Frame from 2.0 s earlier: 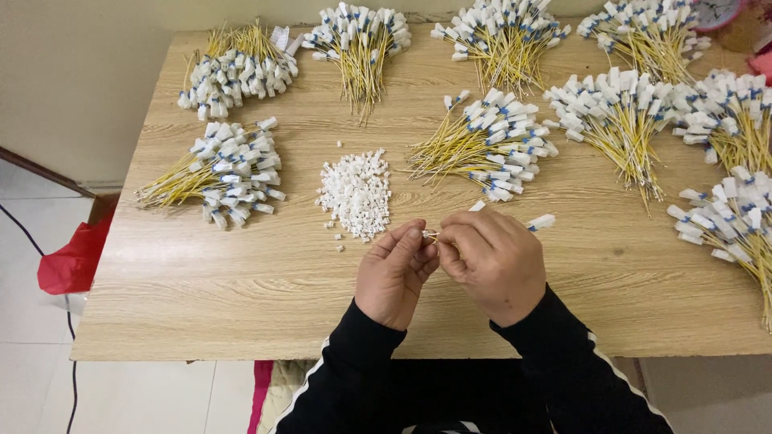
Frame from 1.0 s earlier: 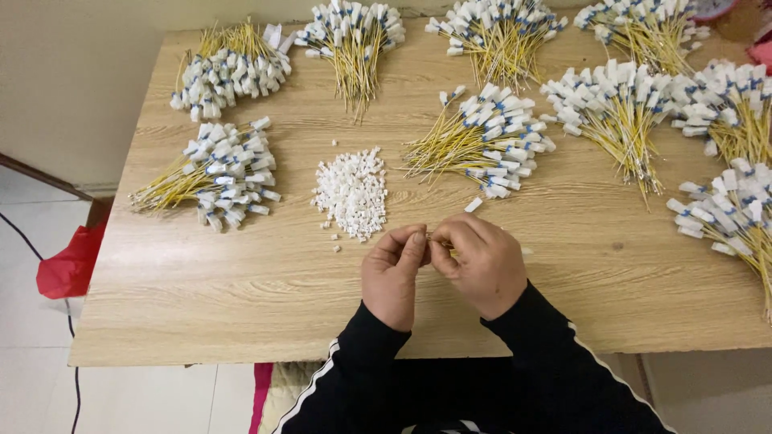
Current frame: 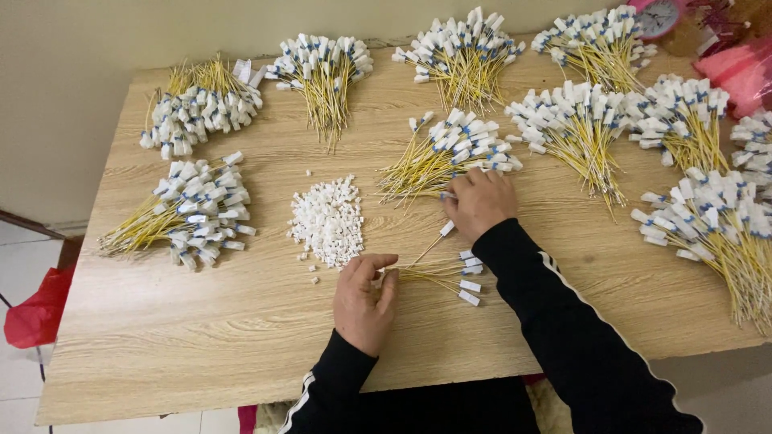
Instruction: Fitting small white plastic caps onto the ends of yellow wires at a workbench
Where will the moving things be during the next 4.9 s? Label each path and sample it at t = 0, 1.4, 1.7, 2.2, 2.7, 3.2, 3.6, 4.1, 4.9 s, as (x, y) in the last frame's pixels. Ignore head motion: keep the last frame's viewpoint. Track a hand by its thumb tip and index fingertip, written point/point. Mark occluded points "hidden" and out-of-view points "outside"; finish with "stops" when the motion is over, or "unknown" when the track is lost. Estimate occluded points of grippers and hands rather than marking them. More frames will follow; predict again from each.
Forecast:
yellow wire pair with white and blue connector: (444, 194) (462, 248) (458, 273) (452, 267) (462, 256) (457, 257) (449, 270) (448, 271) (451, 275)
left hand: (394, 272)/(396, 260) (401, 273)/(406, 276) (414, 277)/(417, 278) (392, 270)/(389, 265) (365, 222)/(360, 219) (377, 227)/(379, 222) (395, 267)/(397, 250) (398, 272)/(403, 259) (402, 272)/(406, 261)
right hand: (447, 203)/(454, 194) (493, 227)/(493, 208) (424, 270)/(418, 269) (433, 257)/(432, 258) (436, 253)/(431, 250) (426, 256)/(425, 254) (421, 267)/(423, 265) (416, 270)/(420, 277) (416, 272)/(416, 275)

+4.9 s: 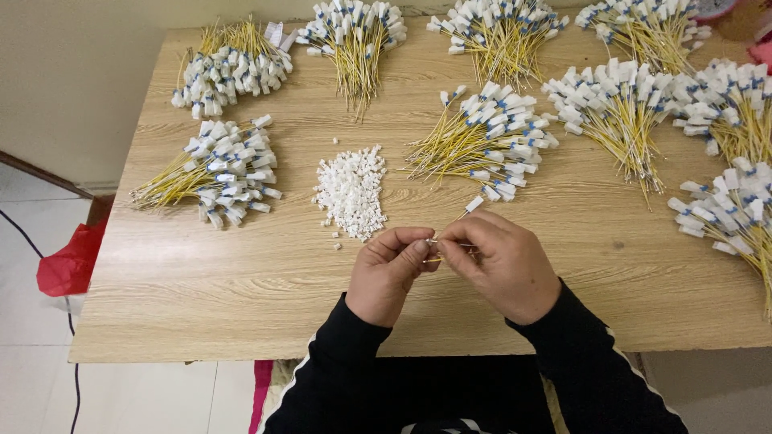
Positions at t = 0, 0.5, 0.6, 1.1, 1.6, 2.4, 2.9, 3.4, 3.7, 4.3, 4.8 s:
yellow wire pair with white and blue connector: (475, 248) (481, 239) (481, 239) (489, 235) (491, 238) (452, 245) hidden hidden hidden hidden hidden
yellow wire pair with white and blue connector: hidden hidden hidden hidden hidden (489, 164) (498, 151) (467, 218) (475, 219) (473, 247) (461, 265)
left hand: (425, 243)/(430, 232) (420, 239)/(426, 228) (421, 239)/(426, 228) (423, 242)/(428, 231) (424, 244)/(428, 233) (409, 248)/(412, 232) (418, 214)/(418, 192) (469, 227)/(467, 208) (422, 239)/(433, 243) (435, 254)/(438, 259) (419, 274)/(417, 271)
right hand: (442, 240)/(442, 243) (445, 243)/(446, 244) (445, 242)/(447, 245) (449, 242)/(455, 249) (445, 243)/(456, 251) (513, 180)/(516, 165) (528, 149)/(532, 134) (491, 220)/(482, 206) (531, 211)/(518, 205) (440, 248)/(437, 250) (432, 262)/(428, 263)

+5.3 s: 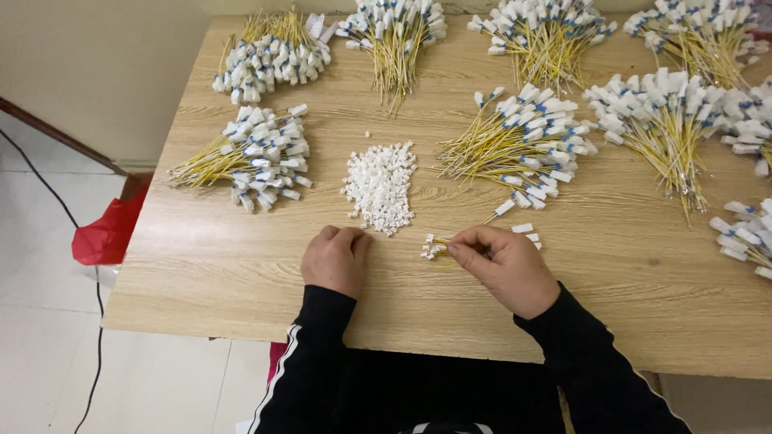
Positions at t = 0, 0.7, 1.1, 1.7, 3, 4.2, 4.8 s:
yellow wire pair with white and blue connector: (485, 250) (502, 244) (500, 241) (495, 245) (489, 244) (515, 239) (512, 239)
small white plastic cap: (396, 235) (448, 229) (448, 232) (447, 235) (441, 236) (450, 240) (452, 239)
left hand: (365, 239)/(358, 235) (438, 226)/(449, 222) (436, 229)/(451, 225) (435, 230)/(450, 228) (429, 232)/(441, 230) (440, 235)/(450, 235) (441, 235)/(451, 233)
right hand: (453, 248)/(451, 246) (469, 240)/(474, 236) (475, 237)/(477, 239) (474, 236)/(474, 242) (454, 256)/(451, 253) (470, 244)/(473, 254) (470, 242)/(474, 243)

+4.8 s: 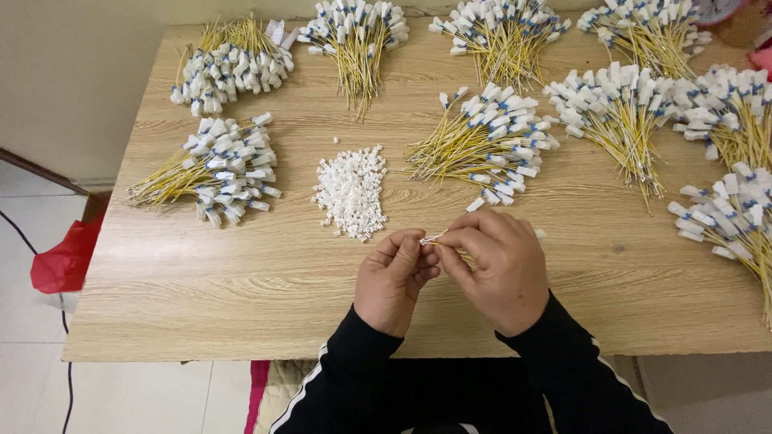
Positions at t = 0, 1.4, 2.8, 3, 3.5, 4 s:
yellow wire pair with white and blue connector: (480, 237) (453, 240) hidden hidden hidden hidden
yellow wire pair with white and blue connector: hidden (469, 162) (467, 241) (462, 244) (466, 240) (460, 242)
left hand: (412, 238)/(422, 235) (410, 248)/(416, 238) (422, 248)/(424, 252) (421, 247)/(423, 251) (343, 241)/(329, 232) (339, 236)/(333, 232)
right hand: (440, 244)/(443, 244) (486, 162)/(491, 155) (446, 239)/(438, 232) (432, 243)/(426, 240) (436, 239)/(433, 239) (429, 243)/(426, 241)

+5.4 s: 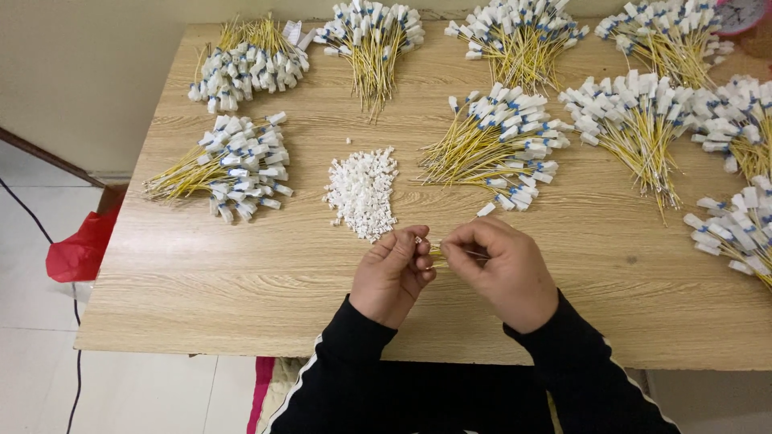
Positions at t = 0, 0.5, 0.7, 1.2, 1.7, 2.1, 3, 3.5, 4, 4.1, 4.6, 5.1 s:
yellow wire pair with white and blue connector: (476, 252) (475, 253) (481, 249) (467, 253) (475, 253) (477, 254) (458, 250) (466, 241) hidden hidden hidden hidden
yellow wire pair with white and blue connector: hidden hidden hidden hidden hidden hidden hidden (478, 176) (490, 182) (490, 202) (487, 224) (481, 256)
left hand: (409, 231)/(425, 231) (416, 236)/(435, 240) (419, 238)/(435, 241) (418, 238)/(433, 241) (417, 234)/(429, 235) (421, 237)/(432, 237) (429, 246)/(430, 246) (426, 246)/(427, 239) (486, 215)/(482, 180) (498, 218)/(500, 196) (428, 237)/(430, 242) (441, 250)/(440, 254)
right hand: (444, 247)/(446, 246) (444, 245)/(447, 251) (448, 246)/(448, 255) (440, 257)/(436, 253) (446, 249)/(446, 251) (451, 246)/(454, 252) (471, 240)/(469, 234) (489, 190)/(494, 178) (511, 204)/(508, 179) (507, 213)/(506, 186) (539, 222)/(545, 197) (457, 255)/(449, 254)

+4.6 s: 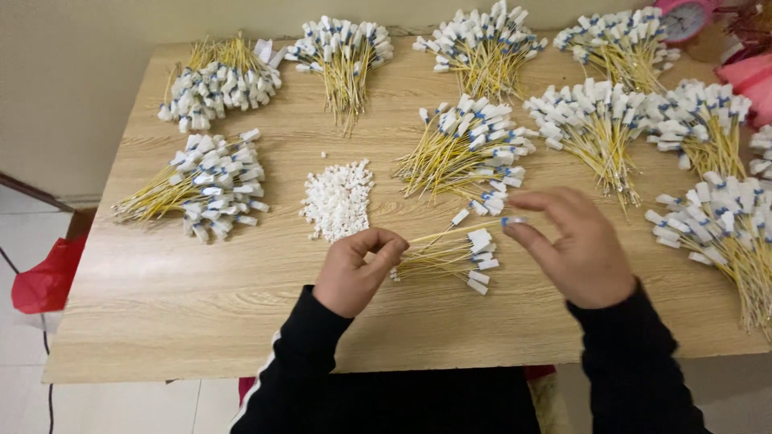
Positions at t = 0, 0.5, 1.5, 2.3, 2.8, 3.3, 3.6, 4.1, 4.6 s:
yellow wire pair with white and blue connector: (458, 230) (455, 262) (464, 252) (456, 262) (463, 259) stops
left hand: (403, 246)/(406, 251) (416, 258)/(416, 262) (326, 237)/(323, 232) (403, 253)/(413, 246) (402, 254)/(411, 247) (403, 254)/(413, 247) (403, 254)/(413, 247) (403, 253)/(412, 246) (412, 256)/(417, 248)
right hand: (506, 226)/(510, 202) (432, 262)/(425, 262) (432, 249)/(429, 246) (432, 255)/(435, 261) stops

